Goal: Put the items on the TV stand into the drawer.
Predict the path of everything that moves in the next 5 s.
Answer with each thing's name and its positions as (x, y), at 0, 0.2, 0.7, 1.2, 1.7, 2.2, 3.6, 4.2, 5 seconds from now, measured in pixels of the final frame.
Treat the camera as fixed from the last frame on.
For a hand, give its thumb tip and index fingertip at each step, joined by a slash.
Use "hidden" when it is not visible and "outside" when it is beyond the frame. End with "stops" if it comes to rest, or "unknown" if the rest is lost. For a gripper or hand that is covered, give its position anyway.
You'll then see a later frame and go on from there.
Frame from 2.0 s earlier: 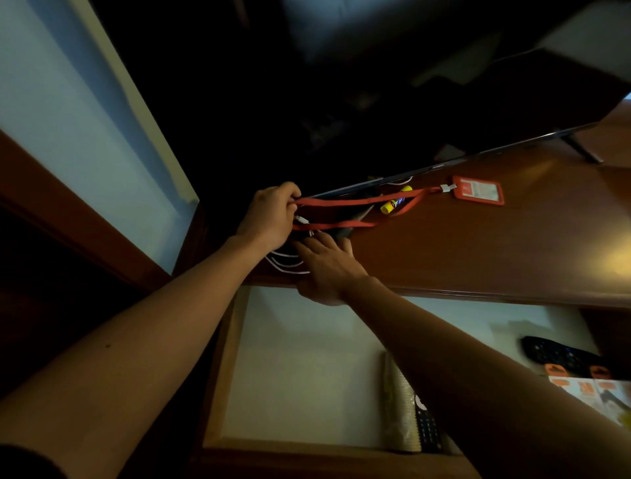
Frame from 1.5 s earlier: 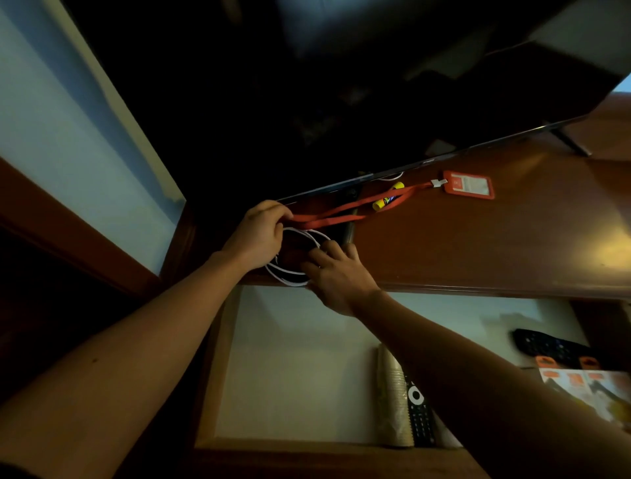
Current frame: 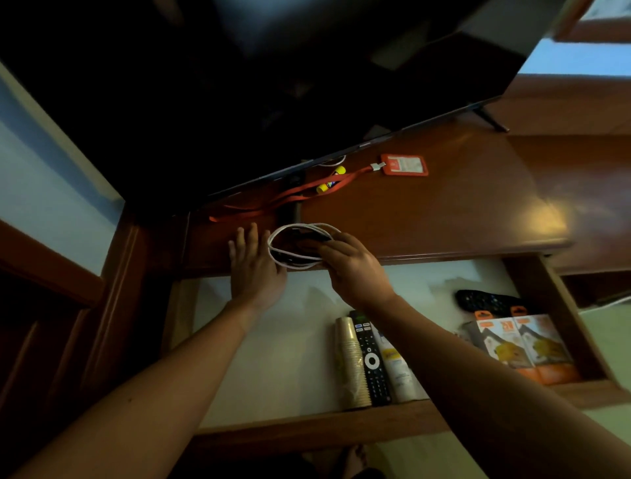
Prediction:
coiled black and white cables: (303, 246) (339, 254) (409, 286) (416, 289) (419, 293) (421, 297) (428, 305) stops
left hand: (281, 260)/(268, 230) (304, 262)/(281, 225) (380, 241)/(370, 213) (379, 243)/(370, 219) (377, 242)/(369, 220) (376, 242)/(368, 219) (356, 234)/(361, 221) (309, 220)/(296, 206) (306, 221)/(291, 207)
right hand: (329, 264)/(319, 250) (362, 275)/(356, 260) (425, 308)/(427, 302) (425, 312)/(425, 308) (423, 291)/(422, 279) (404, 300)/(410, 278) (397, 268)/(400, 273) (343, 199)/(346, 164) (359, 157)/(362, 159)

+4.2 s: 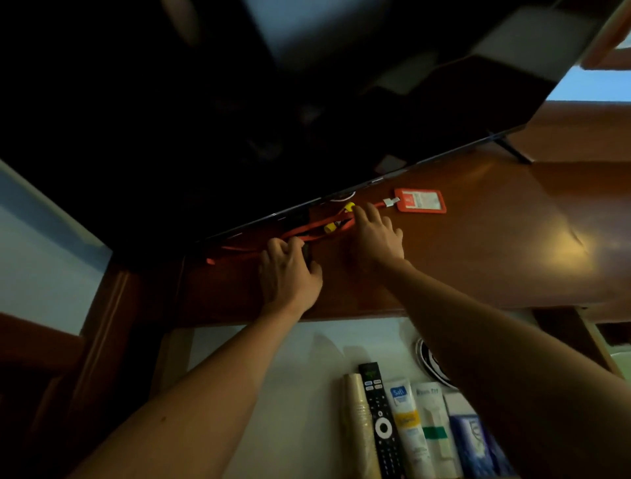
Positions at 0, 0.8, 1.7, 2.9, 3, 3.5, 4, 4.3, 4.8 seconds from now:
yellow glue stick: (339, 217) (339, 217) (353, 226) (346, 375) (341, 381) (343, 411) (346, 440) (347, 457) hidden
slim plain black remote: (301, 240) (301, 253) (299, 246) (306, 377) (305, 380) (300, 393) (301, 402) (303, 409) (321, 412)
left hand: (314, 265)/(300, 249) (311, 266)/(295, 250) (316, 260)/(287, 244) (320, 425)/(291, 387) (321, 425)/(291, 390) (311, 443)/(288, 401) (303, 426)/(286, 402) (309, 438)/(289, 411) (328, 455)/(307, 421)
right hand: (353, 241)/(356, 203) (371, 196)/(373, 198) (345, 233)/(365, 214) (338, 407)/(351, 355) (333, 416)/(340, 363) (322, 428)/(313, 378) (329, 419)/(330, 403) (331, 425)/(336, 410) (342, 436)/(336, 403)

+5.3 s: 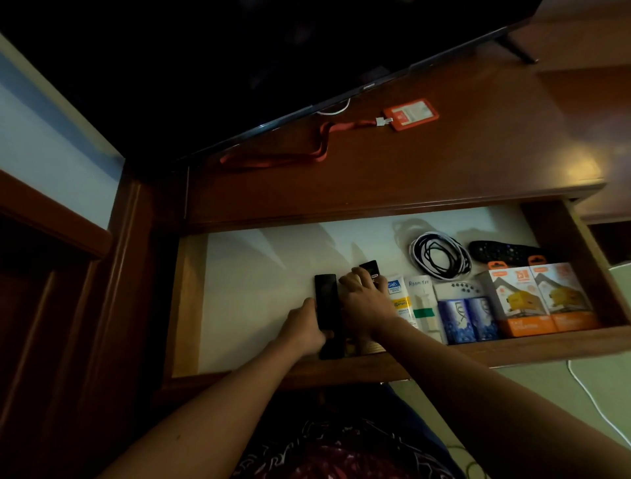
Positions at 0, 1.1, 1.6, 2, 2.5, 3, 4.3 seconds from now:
red badge holder with lanyard: (411, 115) (411, 115) (411, 115) (409, 113) (416, 136) (402, 166) (442, 208)
left hand: (333, 332)/(318, 310) (367, 210)/(366, 198) (382, 148)/(379, 136) (384, 129)/(377, 106) (380, 136)/(374, 134) (395, 156)/(396, 164) (411, 228)/(411, 244)
right hand: (341, 316)/(338, 292) (390, 226)/(384, 211) (416, 153)/(409, 142) (416, 127)/(416, 98) (432, 144)/(430, 130) (420, 149)/(409, 165) (459, 188)/(441, 192)

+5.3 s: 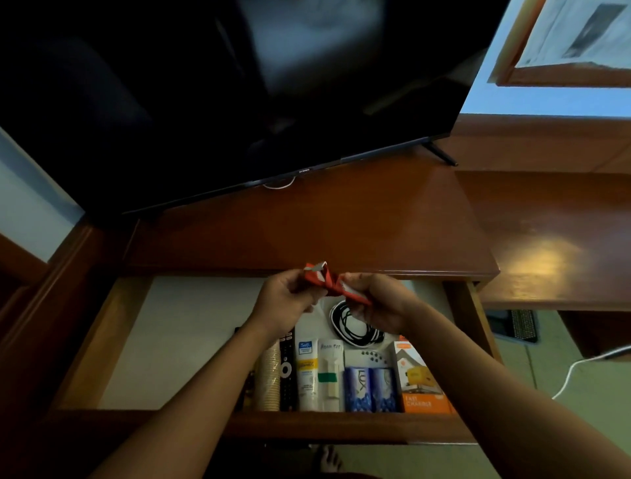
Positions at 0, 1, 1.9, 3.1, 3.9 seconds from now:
red badge holder with lanyard: (336, 284) (322, 303) (321, 309) (301, 309) (297, 307)
left hand: (323, 290)/(326, 276) (313, 298)/(310, 290) (286, 363)/(277, 340) (281, 382)/(276, 359) (280, 383)/(276, 364)
right hand: (345, 280)/(338, 280) (328, 288)/(325, 292) (328, 295)/(326, 293) (301, 297)/(299, 294) (306, 292)/(308, 289)

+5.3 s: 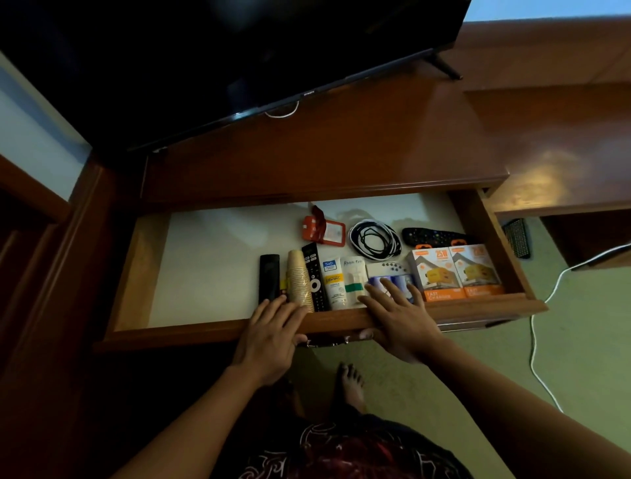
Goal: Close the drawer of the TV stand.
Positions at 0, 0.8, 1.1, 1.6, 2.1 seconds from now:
wooden drawer: (315, 265) (314, 236) (314, 220) (312, 208) (315, 204)
left hand: (302, 331)/(302, 307) (301, 274)/(293, 228) (300, 241)/(276, 169) (298, 209)/(277, 164) (294, 205)/(277, 164)
right hand: (359, 330)/(360, 293) (347, 274)/(356, 219) (348, 246)/(356, 168) (340, 214)/(347, 159) (341, 203)/(346, 157)

